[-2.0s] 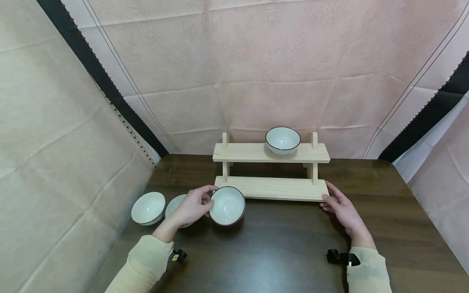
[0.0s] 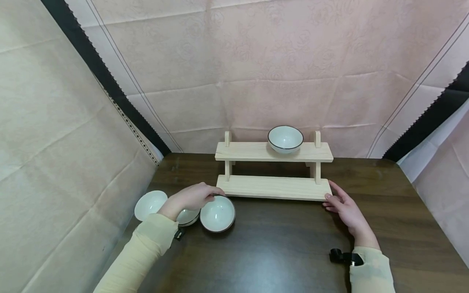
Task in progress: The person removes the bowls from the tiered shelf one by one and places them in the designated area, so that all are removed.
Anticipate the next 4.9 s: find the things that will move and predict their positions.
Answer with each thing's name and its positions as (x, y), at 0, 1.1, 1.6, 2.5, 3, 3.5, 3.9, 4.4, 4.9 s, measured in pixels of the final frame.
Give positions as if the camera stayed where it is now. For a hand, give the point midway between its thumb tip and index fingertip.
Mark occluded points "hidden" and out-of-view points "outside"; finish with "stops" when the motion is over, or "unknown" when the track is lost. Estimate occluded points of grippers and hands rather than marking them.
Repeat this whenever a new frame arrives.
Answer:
left hand: (218, 198) (218, 198) (218, 192) (237, 165) (254, 148) (265, 137) (270, 134) stops

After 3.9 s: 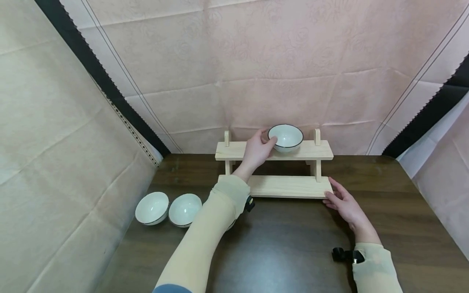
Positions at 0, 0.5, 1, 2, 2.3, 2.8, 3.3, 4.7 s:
white bowl with dark rim: (285, 138) (285, 138) (285, 138) (284, 138) (283, 139) (281, 139) (278, 138) (280, 171)
left hand: (270, 133) (273, 134) (272, 133) (268, 137) (268, 138) (265, 140) (264, 141) (265, 169)

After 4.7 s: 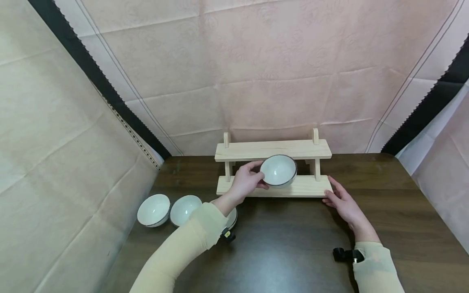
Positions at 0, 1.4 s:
white bowl with dark rim: (278, 171) (263, 218)
left hand: (263, 169) (258, 202)

